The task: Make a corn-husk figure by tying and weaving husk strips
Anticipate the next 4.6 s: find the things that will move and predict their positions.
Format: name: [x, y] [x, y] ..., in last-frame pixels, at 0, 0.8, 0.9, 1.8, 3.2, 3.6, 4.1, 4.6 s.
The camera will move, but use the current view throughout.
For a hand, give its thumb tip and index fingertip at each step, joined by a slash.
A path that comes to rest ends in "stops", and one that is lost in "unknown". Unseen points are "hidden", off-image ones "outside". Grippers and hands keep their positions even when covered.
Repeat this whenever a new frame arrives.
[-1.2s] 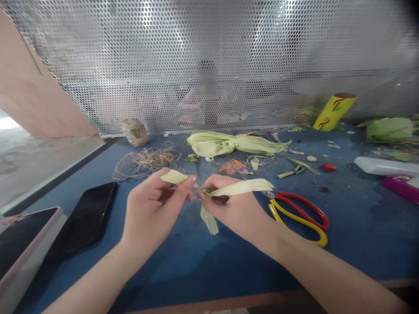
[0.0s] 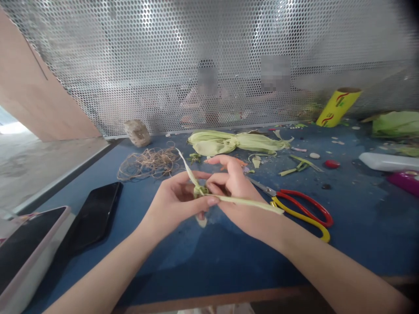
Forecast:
knotted pale green corn-husk strips: [200, 192] [191, 177] [197, 180] [216, 177] [210, 173] [206, 172] [210, 175] [201, 184]
left hand: [219, 200]/[215, 178] [191, 170]/[192, 178] [187, 166]/[194, 170] [202, 180]/[205, 188] [181, 166]/[184, 161] [201, 183]/[200, 183] [196, 186]/[195, 192] [199, 173]/[200, 182]

